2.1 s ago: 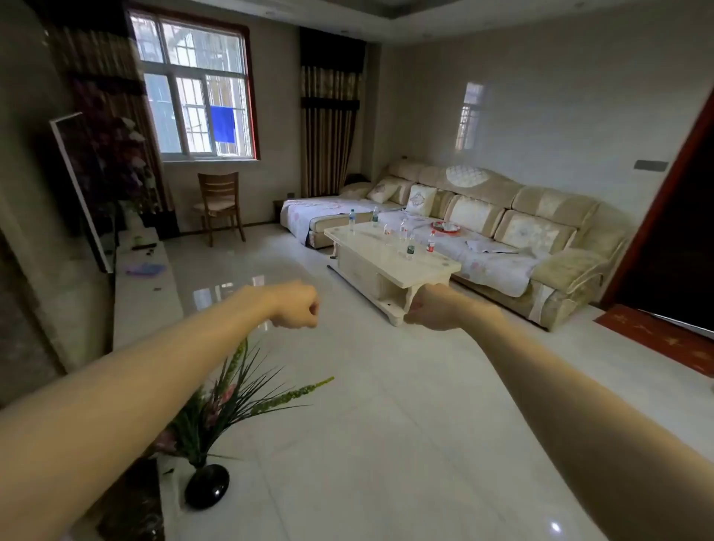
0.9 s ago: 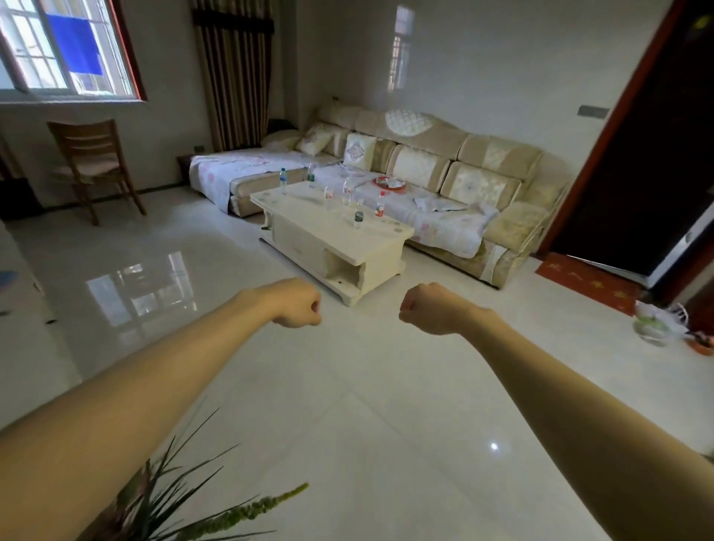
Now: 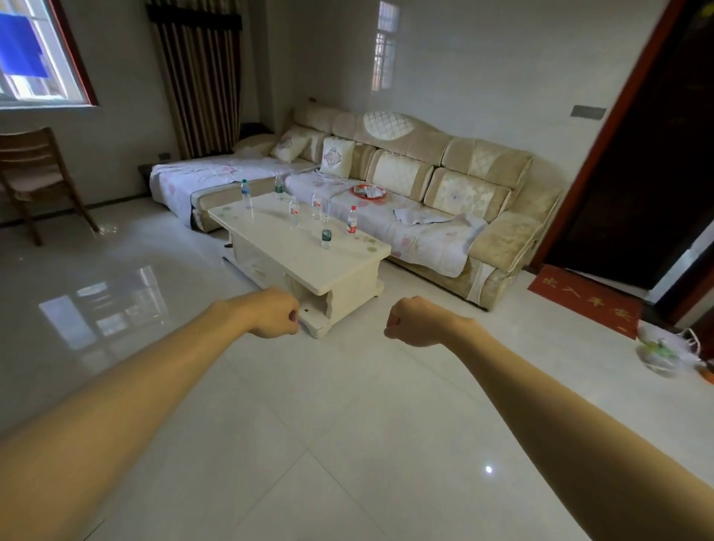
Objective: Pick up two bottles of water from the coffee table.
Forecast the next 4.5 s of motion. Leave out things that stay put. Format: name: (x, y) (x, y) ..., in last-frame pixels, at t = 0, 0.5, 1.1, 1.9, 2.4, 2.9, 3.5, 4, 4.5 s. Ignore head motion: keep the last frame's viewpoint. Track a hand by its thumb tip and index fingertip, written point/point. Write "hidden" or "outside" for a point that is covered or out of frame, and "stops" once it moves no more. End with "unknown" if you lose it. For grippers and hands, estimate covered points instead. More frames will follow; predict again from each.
left hand: (296, 326)/(289, 329) (320, 246)/(317, 248) (354, 214)/(349, 217) (365, 190)/(360, 194) (357, 178)/(353, 181) (358, 176)/(354, 179) (356, 176)/(351, 180) (345, 186)/(342, 191) (343, 200)/(343, 202)
right hand: (387, 328)/(393, 324) (381, 243)/(389, 250) (401, 212)/(408, 212) (398, 190)/(402, 194) (387, 176)/(390, 180) (385, 174)/(388, 178) (381, 174)/(386, 174) (367, 181)/(370, 181) (364, 194)/(364, 198)

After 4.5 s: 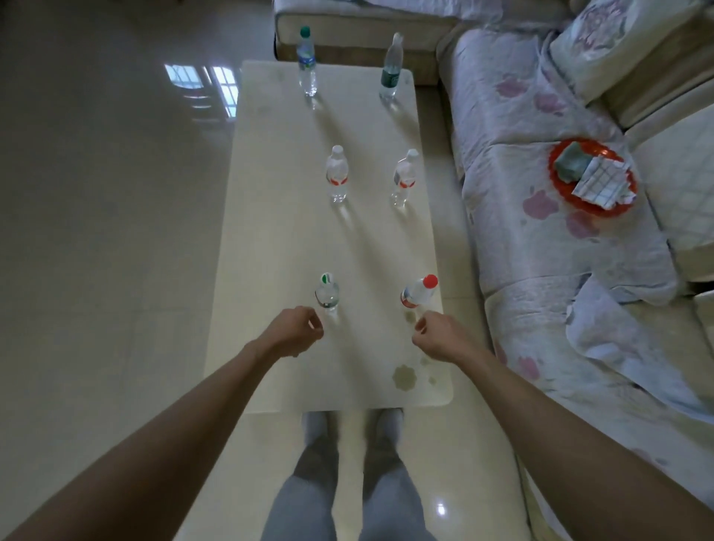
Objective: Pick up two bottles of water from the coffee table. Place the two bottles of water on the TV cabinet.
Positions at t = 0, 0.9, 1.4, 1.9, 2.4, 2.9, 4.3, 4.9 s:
water bottle with white cap and green label: (327, 293) (329, 289) (332, 282) (315, 287) (296, 346) outside outside outside
water bottle with red cap: (417, 292) (420, 291) (414, 273) (410, 253) (393, 280) (225, 464) outside outside
left hand: (319, 331)/(318, 335) (347, 295)/(329, 281) (351, 292)/(328, 272) (344, 297)/(303, 270) (350, 354)/(279, 332) outside outside outside
right hand: (422, 336)/(423, 336) (403, 296)/(422, 287) (394, 279)/(415, 269) (382, 272)/(410, 240) (378, 323)/(383, 253) (225, 533)/(215, 412) outside outside

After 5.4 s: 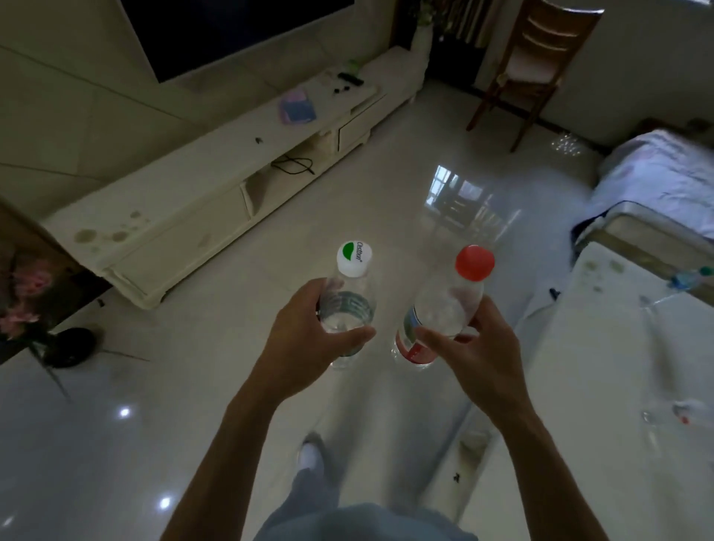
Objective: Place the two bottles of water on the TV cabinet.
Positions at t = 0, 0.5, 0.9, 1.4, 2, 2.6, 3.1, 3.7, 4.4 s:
water bottle with white cap and green label: (348, 303) (362, 224) (435, 165) (480, 110) (460, 51) (459, 28) (497, 4) outside outside
water bottle with red cap: (441, 310) (443, 234) (491, 173) (516, 125) (490, 63) (503, 40) (524, 19) (514, 2) outside
left hand: (373, 328)/(347, 285) (380, 245)/(364, 215) (454, 182)/(436, 157) (496, 126)/(481, 104) (470, 61)/(460, 47) (468, 36)/(460, 25) (506, 12)/outside (492, 1)/outside outside
right hand: (417, 332)/(445, 293) (422, 245)/(452, 225) (472, 183)/(495, 166) (500, 132)/(519, 120) (473, 67)/(494, 60) (490, 42)/(507, 40) (516, 19)/(526, 19) (505, 1)/(516, 2) outside

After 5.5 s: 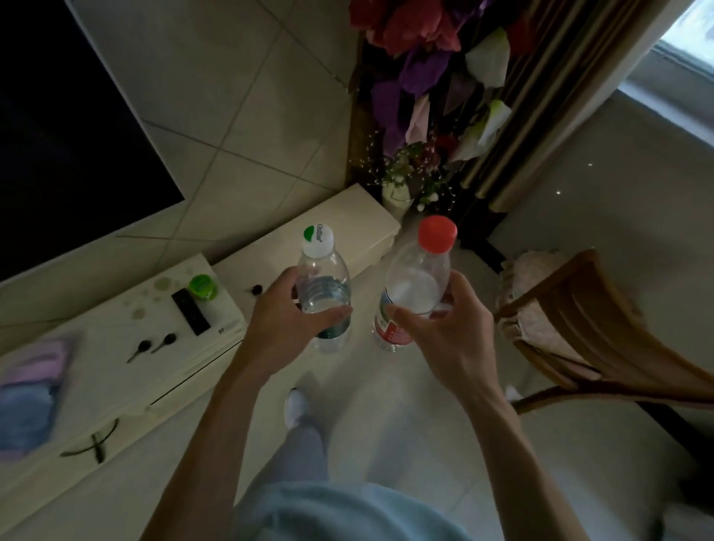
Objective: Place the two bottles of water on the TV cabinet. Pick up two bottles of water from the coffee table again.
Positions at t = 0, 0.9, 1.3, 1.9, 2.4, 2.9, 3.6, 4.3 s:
water bottle with white cap and green label: (324, 290) (269, 154) (281, 167) (292, 244) (295, 233) (296, 227) (297, 218) (297, 218)
water bottle with red cap: (413, 287) (330, 139) (327, 140) (321, 227) (317, 221) stops
left hand: (349, 307)/(324, 270) (290, 152)/(266, 141) (299, 161)/(270, 158) (303, 244)/(284, 239) (304, 233)/(288, 228) (306, 227)/(290, 221) (287, 195)/(286, 196) (284, 107)/(276, 107)
right hand: (389, 309)/(424, 266) (319, 155)/(334, 136) (322, 157)/(328, 129) (314, 238)/(323, 223) (309, 229)/(320, 215) (312, 226)/(325, 212) (319, 173)/(324, 181) (319, 102)/(321, 112)

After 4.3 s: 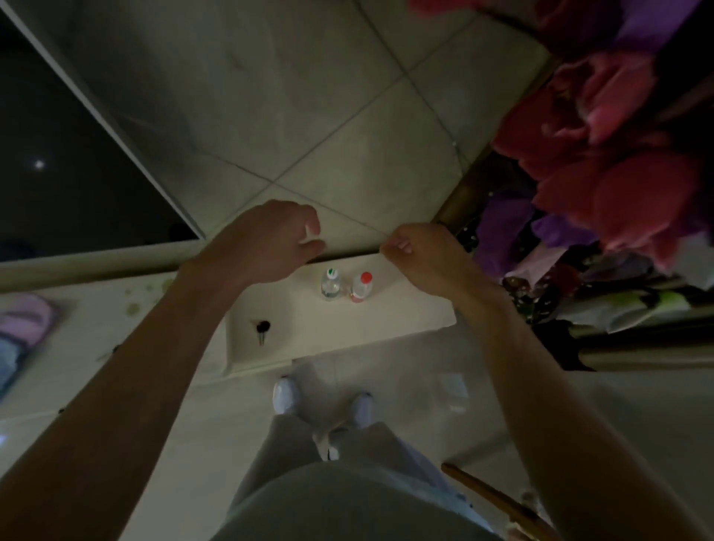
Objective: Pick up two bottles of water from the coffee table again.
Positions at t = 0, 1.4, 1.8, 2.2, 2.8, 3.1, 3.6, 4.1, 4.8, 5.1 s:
left hand: (324, 242)/(317, 229) (538, 378)/(535, 353) outside unknown
right hand: (384, 243)/(385, 249) (585, 478)/(567, 473) outside unknown

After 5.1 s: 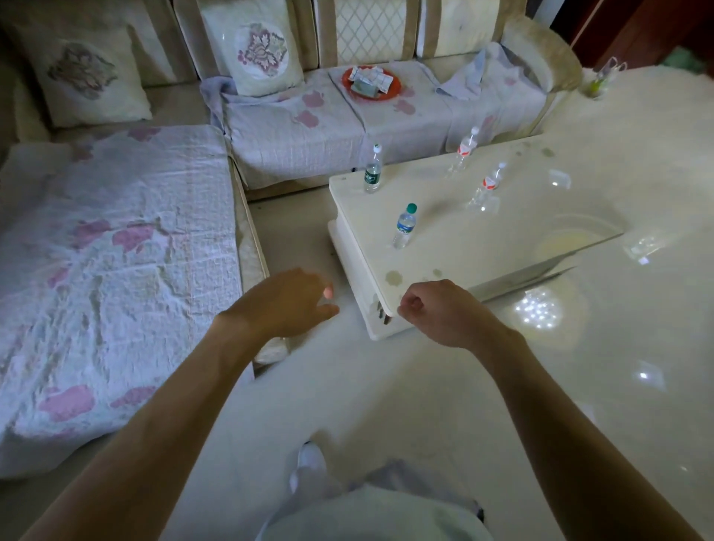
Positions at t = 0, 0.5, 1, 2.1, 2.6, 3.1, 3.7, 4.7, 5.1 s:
water bottle with green cap and blue label: (404, 226) (404, 226) (404, 226) (404, 226) (407, 228) (413, 212) (401, 190) (443, 144) (492, 158)
water bottle with white cap and green label: (373, 170) (373, 170) (373, 170) (373, 170) (373, 170) (373, 170) (375, 168) (420, 111) (477, 112)
left hand: (339, 304)/(331, 294) (362, 248)/(355, 242) (398, 192)/(391, 193) (380, 201)/(382, 200) (396, 219)/(401, 213) (377, 189)/(377, 186) (381, 173)/(373, 160) (420, 113)/(422, 105) (471, 115)/(485, 105)
right hand: (403, 303)/(408, 311) (406, 243)/(414, 252) (430, 196)/(441, 205) (395, 225)/(412, 229) (393, 226)/(412, 228) (398, 214)/(415, 212) (387, 191)/(403, 191) (426, 138)/(449, 150) (472, 147)/(497, 166)

